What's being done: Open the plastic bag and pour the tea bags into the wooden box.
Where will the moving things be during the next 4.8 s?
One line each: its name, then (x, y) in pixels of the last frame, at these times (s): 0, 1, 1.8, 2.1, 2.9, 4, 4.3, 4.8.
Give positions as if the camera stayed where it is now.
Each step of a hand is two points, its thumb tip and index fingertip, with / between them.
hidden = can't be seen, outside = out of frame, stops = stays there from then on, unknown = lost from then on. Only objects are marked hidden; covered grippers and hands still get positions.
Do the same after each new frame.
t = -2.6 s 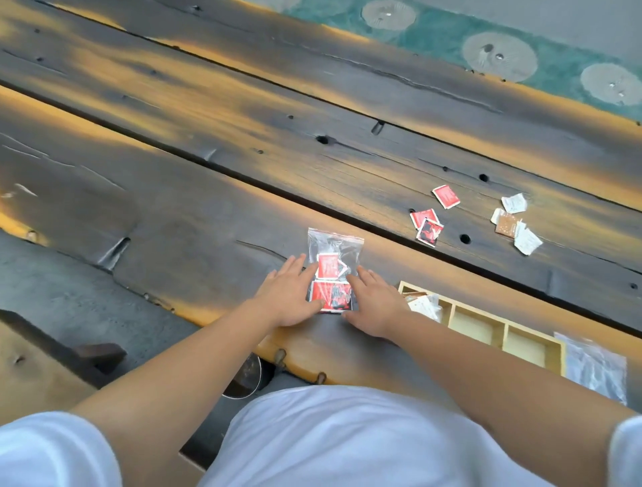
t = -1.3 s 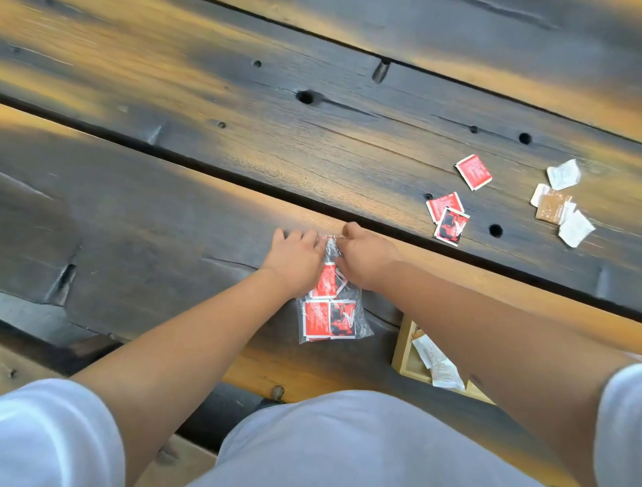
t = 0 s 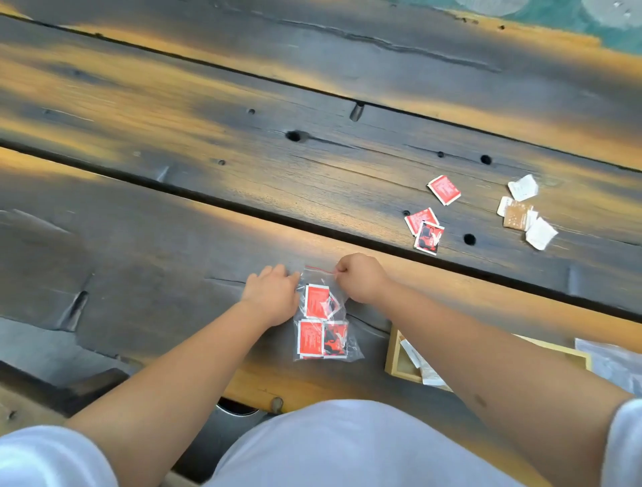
clear zip plastic bag: (325, 316) (380, 422) outside outside outside outside outside (579, 472)
bunch of red tea bags: (322, 327) hidden hidden hidden hidden (515, 486) outside outside
left hand: (302, 289)/(299, 270) (373, 386)/(373, 407) (461, 444)/(458, 466) (480, 454)/(488, 466) (518, 454)/(529, 475) (504, 448)/(532, 463) (526, 456)/(549, 466) (550, 450)/(556, 452)
right hand: (341, 272)/(337, 278) (371, 399)/(382, 419) (450, 464)/(461, 485) (487, 469)/outside (531, 469)/outside (536, 448)/(547, 475) (560, 457)/(557, 465) (576, 441)/(602, 469)

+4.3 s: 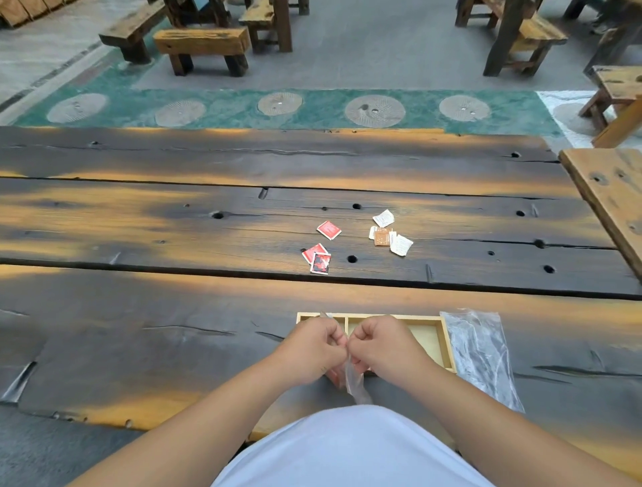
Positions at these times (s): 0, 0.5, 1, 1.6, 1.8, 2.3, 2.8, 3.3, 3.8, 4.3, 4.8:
clear zip plastic bag: (349, 370) (345, 338) (347, 336) (346, 327) (345, 326) (352, 346) (350, 348) (360, 324) (371, 305) (373, 338) (373, 358)
bunch of red tea bags: (338, 376) (343, 361) (347, 352) (347, 336) (342, 335) (351, 362) (348, 359) (370, 339) (375, 335) (372, 384) (373, 397)
left hand: (338, 355)/(345, 352) (339, 338)/(342, 337) (338, 327)/(341, 325) (308, 320)/(306, 322) (314, 319)/(316, 312) (325, 335)/(357, 323) (321, 327)/(321, 327) (355, 344)/(322, 284) (381, 336)/(373, 298) (374, 365)/(381, 352) (378, 370)/(352, 333)
right hand: (355, 347)/(355, 353) (356, 329)/(363, 336) (356, 319)/(360, 326) (385, 310)/(387, 317) (385, 310)/(383, 318) (387, 318)/(371, 322) (382, 332)/(386, 334) (373, 304)/(374, 303) (383, 279)/(395, 263) (386, 355)/(383, 344) (384, 378)/(379, 376)

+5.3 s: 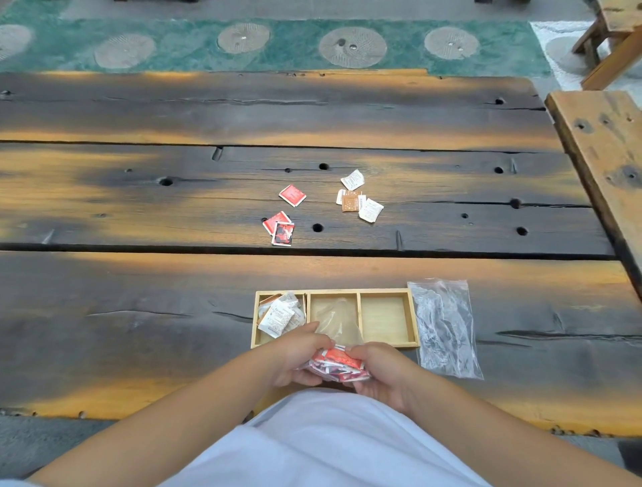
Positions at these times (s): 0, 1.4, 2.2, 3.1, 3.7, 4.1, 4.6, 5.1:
clear zip plastic bag: (336, 339) (337, 338) (348, 374) (463, 329) (451, 324) (447, 325) (438, 321) (438, 321)
bunch of red tea bags: (336, 363) (335, 317) (338, 328) stops
left hand: (334, 344)/(320, 324) (314, 342)/(321, 316) (325, 326)/(334, 324) (424, 285)/(427, 277) (418, 277)/(423, 270) (413, 283)/(416, 278) (400, 285)/(389, 256) (330, 301)/(305, 262)
right hand: (343, 355)/(334, 363) (361, 349)/(340, 326) (379, 394)/(367, 389) (485, 366)/(492, 378) (476, 367)/(477, 369) (470, 367)/(478, 371) (475, 341)/(494, 332) (372, 323)/(384, 280)

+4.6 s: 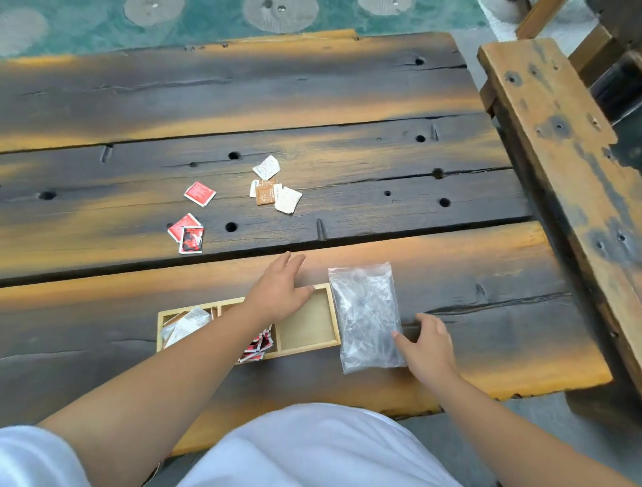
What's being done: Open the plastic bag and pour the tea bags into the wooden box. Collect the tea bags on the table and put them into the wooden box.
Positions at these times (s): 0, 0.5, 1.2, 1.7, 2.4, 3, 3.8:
red tea bag: (200, 194) (200, 194) (200, 194) (200, 194) (200, 194) (197, 198) (191, 226)
pair of red and black tea bags: (188, 234) (188, 234) (188, 234) (188, 234) (189, 233) (201, 233) (196, 235)
left hand: (311, 284)/(301, 252) (222, 320)/(193, 278) (139, 359)/(114, 309) (143, 316)/(125, 268) (182, 239)/(162, 214) (194, 232)/(181, 218) (189, 234)/(176, 226)
right hand: (395, 330)/(416, 315) (275, 335)/(290, 283) (199, 354)/(209, 294) (182, 316)/(195, 261) (182, 224)/(193, 200) (200, 205)/(202, 192) (190, 232)/(186, 224)

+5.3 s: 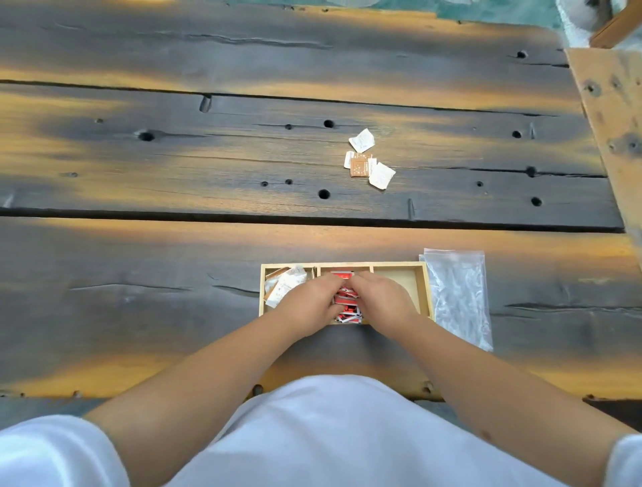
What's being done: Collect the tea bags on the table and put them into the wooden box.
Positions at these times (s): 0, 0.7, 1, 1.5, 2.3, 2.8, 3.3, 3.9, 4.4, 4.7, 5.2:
bunch of white and brown tea bags: (365, 163) (365, 163) (365, 163) (365, 163) (367, 163) (364, 160) (354, 161) (352, 165) (337, 179) (322, 209) (295, 282)
left hand: (340, 305)/(343, 288) (346, 311)/(348, 281) (335, 304)/(345, 281) (346, 304)/(341, 275) (358, 165)/(356, 144) (364, 159)/(365, 143) (343, 167)/(354, 143) (345, 166)/(344, 155) (330, 181)/(333, 173) (313, 209)/(320, 197) (283, 278)/(292, 268)
right hand: (362, 298)/(349, 288) (355, 315)/(350, 296) (356, 310)/(353, 294) (353, 301)/(351, 287) (380, 183)/(389, 170) (366, 166)/(374, 166) (355, 164)/(360, 149) (350, 170)/(356, 160) (338, 182)/(339, 177) (321, 215)/(322, 200) (302, 280)/(300, 271)

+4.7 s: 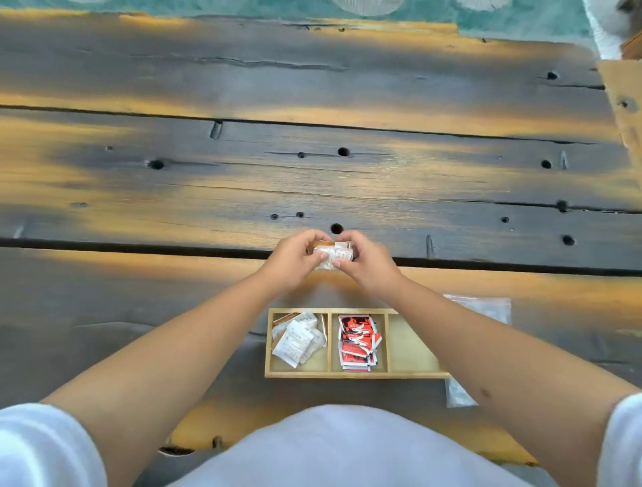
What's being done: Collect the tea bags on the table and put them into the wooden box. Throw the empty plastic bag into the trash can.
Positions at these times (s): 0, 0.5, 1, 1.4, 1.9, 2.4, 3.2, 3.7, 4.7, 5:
clear zip plastic bag: (478, 336) (478, 336) (478, 336) (478, 336) (478, 336) (478, 336) (478, 336) (481, 354) (510, 349) (509, 359)
clear zip plastic bag: (478, 336) (478, 336) (478, 336) (478, 336) (478, 336) (478, 336) (478, 336) (481, 354) (510, 349) (509, 359)
bunch of white and brown tea bags: (334, 254) (301, 336) (296, 345) (296, 344) (301, 345) (320, 359) stops
left hand: (324, 255)/(332, 243) (291, 329)/(301, 316) (290, 348)/(300, 328) (291, 354)/(301, 329) (292, 356)/(300, 333) (335, 365)/(323, 320) (481, 404)/(473, 358) (473, 389)/(459, 363) (480, 349)/(462, 319) (473, 349)/(472, 344)
right hand: (333, 261)/(334, 244) (311, 332)/(310, 320) (308, 351)/(310, 334) (310, 355)/(305, 335) (315, 362)/(306, 336) (358, 375)/(353, 343) (500, 375)/(504, 345) (497, 355)/(506, 340) (530, 349)/(539, 357) (539, 365)/(546, 367)

